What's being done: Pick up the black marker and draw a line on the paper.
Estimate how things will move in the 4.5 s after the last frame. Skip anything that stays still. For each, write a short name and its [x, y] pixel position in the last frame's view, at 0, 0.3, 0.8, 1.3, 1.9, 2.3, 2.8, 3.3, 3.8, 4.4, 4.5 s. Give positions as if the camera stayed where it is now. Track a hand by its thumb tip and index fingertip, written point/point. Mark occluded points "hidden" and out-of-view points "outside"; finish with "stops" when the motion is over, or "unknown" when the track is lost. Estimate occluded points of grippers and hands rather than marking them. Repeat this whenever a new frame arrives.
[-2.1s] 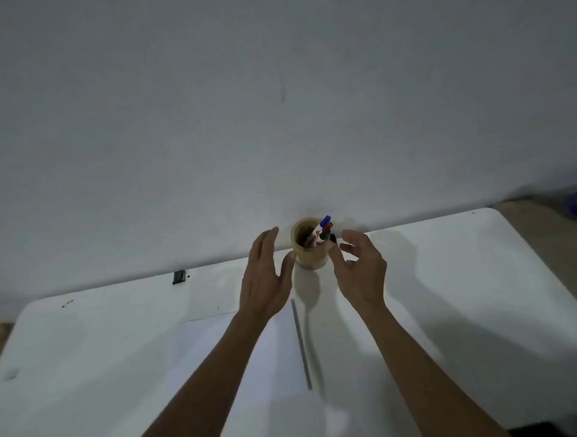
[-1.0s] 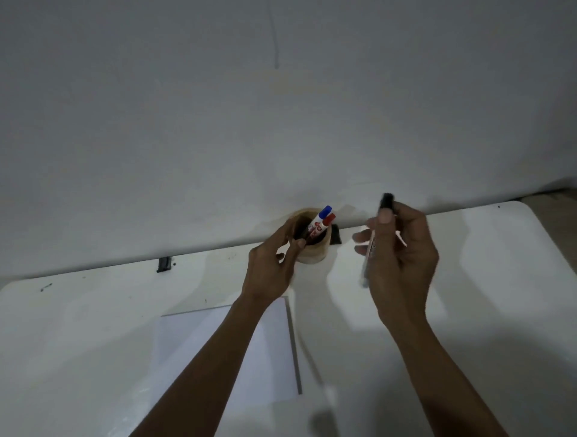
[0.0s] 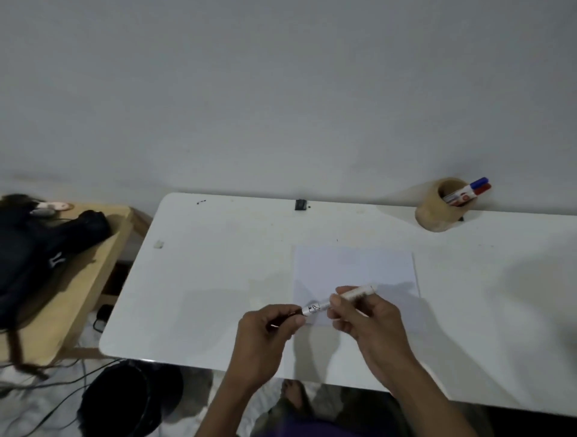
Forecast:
black marker: [334, 301] [331, 305] [394, 236] [380, 267] [337, 248] [330, 248] [329, 248] [329, 250] [340, 238] [361, 255] [362, 252]
black marker cap: [296, 313] [292, 320] [253, 263] [266, 238] [267, 237] [267, 237] [267, 237] [267, 237] [267, 237] [265, 244] [261, 251]
left hand: [302, 319]/[303, 313] [294, 321]/[296, 333] [258, 265]/[254, 266] [271, 241]/[263, 233] [303, 286]/[295, 266] [303, 287]/[294, 262] [302, 287]/[293, 261] [302, 286]/[292, 261] [302, 283]/[288, 263] [259, 243]/[257, 250] [256, 248]/[255, 256]
right hand: [334, 301]/[335, 296] [321, 303]/[315, 307] [387, 231]/[382, 236] [369, 264]/[367, 265] [315, 252]/[320, 247] [308, 244]/[317, 249] [306, 244]/[315, 249] [306, 247]/[315, 252] [316, 239]/[328, 235] [341, 252]/[352, 250] [346, 246]/[348, 246]

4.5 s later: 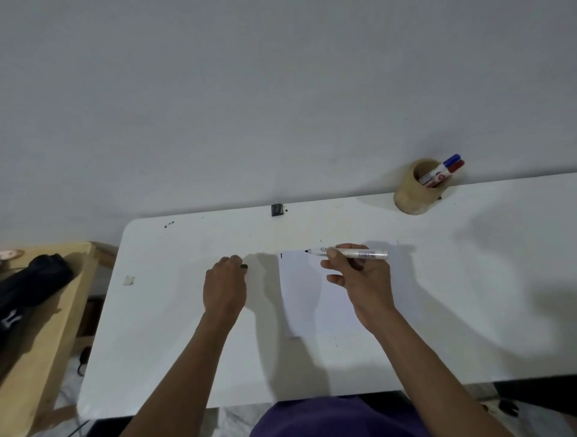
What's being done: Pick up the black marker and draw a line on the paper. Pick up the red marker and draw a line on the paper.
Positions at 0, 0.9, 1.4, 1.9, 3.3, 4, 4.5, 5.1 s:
black marker: [349, 253] [412, 235] [416, 230] [492, 154] [437, 174] stops
red marker: [443, 176] [443, 176] [443, 176] [443, 176] [443, 180] [509, 147] [396, 245] [332, 298]
black marker cap: [243, 267] [362, 249] [401, 216] [527, 122] [454, 161] stops
red marker cap: [456, 166] [456, 166] [456, 166] [456, 166] hidden [568, 111] [392, 234] [287, 309]
left hand: [238, 265]/[238, 274] [360, 258]/[365, 252] [398, 217]/[403, 210] [438, 190]/[410, 167] [443, 186]/[422, 160] [445, 188]/[420, 162] [381, 226]/[380, 217] [285, 311]/[287, 306]
right hand: [332, 250]/[334, 250] [389, 240]/[385, 244] [442, 243]/[449, 234] [494, 151]/[543, 104] [458, 164]/[468, 163] [556, 114]/[563, 116] [392, 250]/[400, 227] [331, 307]/[340, 285]

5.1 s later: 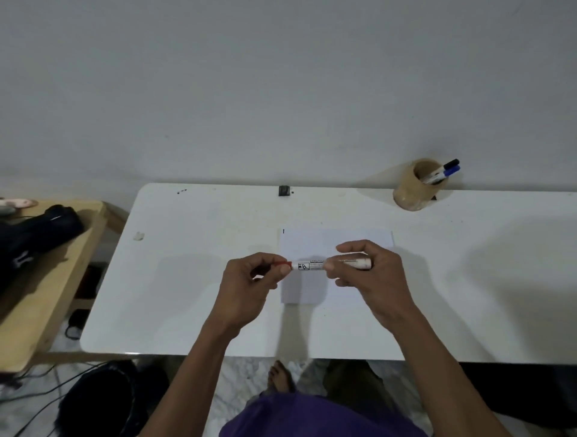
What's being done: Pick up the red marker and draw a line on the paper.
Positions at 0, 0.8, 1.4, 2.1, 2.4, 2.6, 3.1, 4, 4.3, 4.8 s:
red marker: [327, 265] [368, 207] [342, 225] [317, 232] [316, 231] [316, 231] [316, 232] [334, 206] [338, 212] [331, 199]
red marker cap: [287, 265] [256, 227] [259, 217] [259, 217] [259, 217] [259, 217] [259, 217] [259, 217] [262, 217] [267, 217]
left hand: [285, 268]/[287, 263] [257, 228]/[254, 229] [256, 219]/[241, 205] [283, 268]/[278, 243] [283, 268]/[278, 244] [283, 268]/[278, 244] [283, 267]/[278, 244] [264, 229]/[254, 212] [255, 216]/[256, 215] [264, 218]/[266, 216]
right hand: [327, 266]/[336, 251] [355, 204]/[353, 205] [321, 229]/[329, 226] [296, 230]/[302, 232] [294, 229]/[300, 231] [292, 228]/[299, 231] [293, 232]/[301, 235] [311, 208]/[318, 201] [318, 215]/[330, 206] [321, 197]/[322, 196]

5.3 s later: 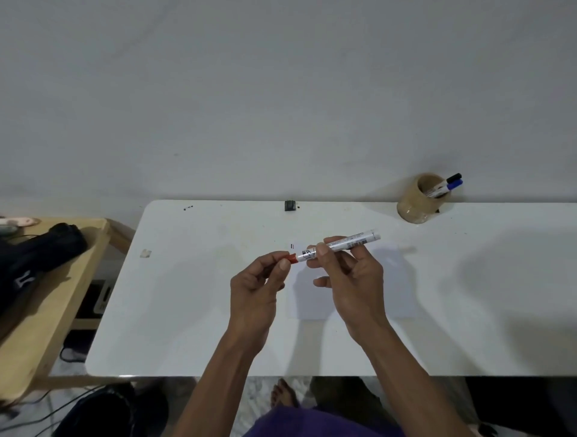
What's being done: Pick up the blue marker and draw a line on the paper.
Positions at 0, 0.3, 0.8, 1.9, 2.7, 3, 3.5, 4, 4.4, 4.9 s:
red marker: [332, 247] [352, 252] [399, 241] [437, 183] [441, 188] stops
blue marker: [444, 190] [444, 190] [444, 190] [444, 190] [463, 181] [522, 155] [380, 249] [340, 266] [339, 261] [354, 234]
red marker cap: [289, 259] [309, 260] [388, 212] hidden [454, 181] stops
blue marker cap: [454, 185] [454, 185] [454, 185] hidden [488, 171] [537, 141] [370, 242] [300, 271] [299, 272] [262, 233]
left hand: [286, 262]/[289, 256] [305, 261]/[310, 258] [393, 212]/[395, 205] [440, 199]/[425, 174] [444, 194]/[442, 166] [425, 180]/[406, 174] [364, 234]/[370, 234] [300, 276]/[303, 272] [292, 272]/[297, 278] [263, 234]/[263, 233]
right hand: [322, 245]/[325, 243] [338, 252]/[339, 250] [397, 249]/[402, 235] [457, 168]/[452, 170] [487, 167]/[486, 171] [534, 143]/[537, 141] [370, 252]/[380, 232] [352, 265]/[360, 252] [326, 259]/[324, 261] [339, 231]/[338, 233]

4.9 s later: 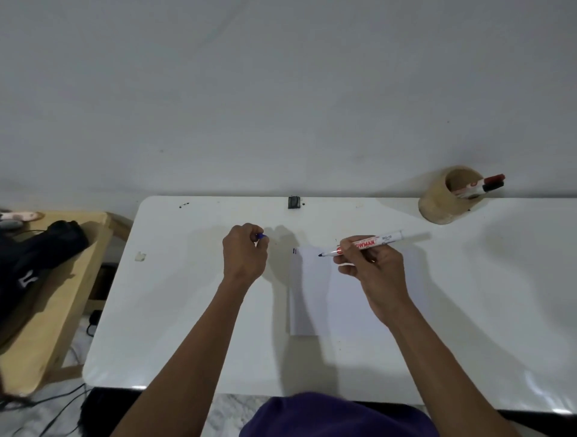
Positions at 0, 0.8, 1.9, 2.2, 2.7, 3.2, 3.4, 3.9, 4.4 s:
blue marker: [362, 244] [342, 251] [330, 249] [331, 250] [333, 244] [365, 243] [365, 244] [362, 234] [337, 276]
blue marker cap: [261, 237] [264, 234] [264, 234] [264, 234] [264, 234] [264, 234] [264, 235] [284, 250] [285, 290]
left hand: [261, 239]/[262, 236] [294, 285]/[288, 261] [296, 287]/[289, 262] [295, 287]/[288, 262] [296, 289]/[289, 264] [263, 235]/[259, 218] [261, 234]/[261, 233] [281, 255]/[284, 250] [285, 293]/[289, 286]
right hand: [345, 243]/[343, 244] [317, 253]/[321, 248] [307, 251]/[315, 254] [307, 254]/[315, 255] [308, 248]/[318, 247] [337, 244]/[342, 233] [338, 246]/[352, 237] [346, 231]/[344, 231] [322, 276]/[322, 276]

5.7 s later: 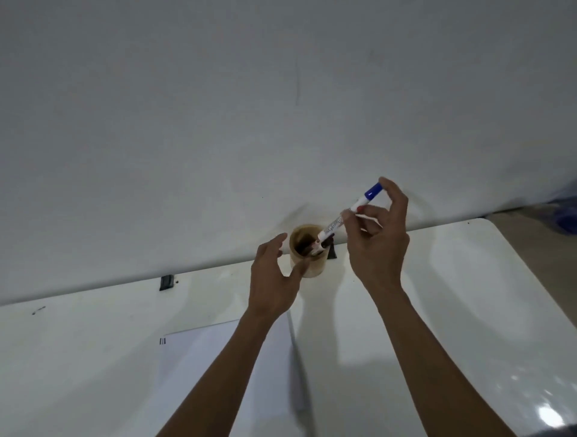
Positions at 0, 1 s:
blue marker: [347, 215] [312, 240]
left hand: [308, 264]/[286, 234] [315, 257]/[302, 225]
right hand: [348, 211]/[381, 181] [323, 224]/[326, 227]

